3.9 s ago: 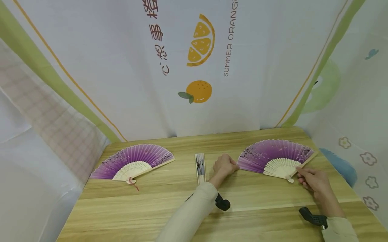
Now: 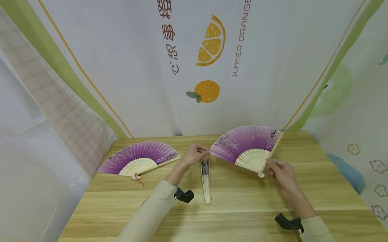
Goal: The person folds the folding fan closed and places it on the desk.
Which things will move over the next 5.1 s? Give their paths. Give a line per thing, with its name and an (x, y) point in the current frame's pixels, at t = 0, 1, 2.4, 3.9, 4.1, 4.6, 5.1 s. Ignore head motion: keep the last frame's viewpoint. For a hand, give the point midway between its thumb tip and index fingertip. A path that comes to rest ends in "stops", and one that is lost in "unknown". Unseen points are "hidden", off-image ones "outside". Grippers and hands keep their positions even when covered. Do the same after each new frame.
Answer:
purple folding fan with bamboo ribs: (250, 148) (228, 151) (215, 150) (215, 155) stops
left hand: (207, 153) (185, 148) (171, 149) (185, 146) (187, 146) (194, 150) (198, 157)
right hand: (263, 162) (240, 170) (226, 169) (222, 172) stops

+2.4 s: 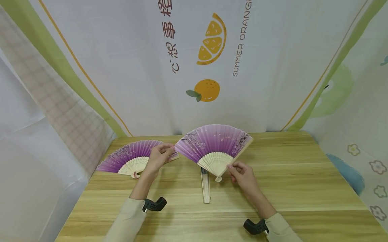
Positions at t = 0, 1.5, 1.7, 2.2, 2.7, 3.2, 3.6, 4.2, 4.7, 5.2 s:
purple folding fan with bamboo ribs: (215, 150) (215, 154) (215, 154) (215, 155) (215, 156) (214, 157) (213, 158) (214, 160) stops
left hand: (171, 148) (185, 145) (186, 145) (194, 149) (198, 156) (203, 161) (205, 162) (209, 163) stops
right hand: (226, 169) (221, 172) (222, 171) (220, 172) (219, 172) (218, 173) stops

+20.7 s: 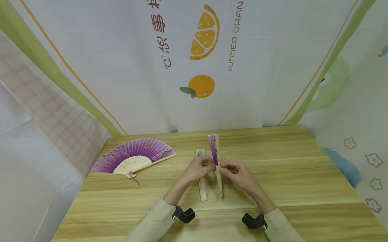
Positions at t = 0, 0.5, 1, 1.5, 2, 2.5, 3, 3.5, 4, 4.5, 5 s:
purple folding fan with bamboo ribs: (217, 163) (217, 163) (216, 163) (218, 164) (220, 168) (222, 172) (223, 175) (225, 175) stops
left hand: (212, 167) (212, 167) (212, 166) (213, 167) (216, 171) (217, 175) (217, 179) (220, 180) stops
right hand: (217, 171) (217, 171) (218, 170) (218, 169) (219, 172) (221, 177) (221, 180) (225, 180) (225, 180) (226, 180) (227, 176)

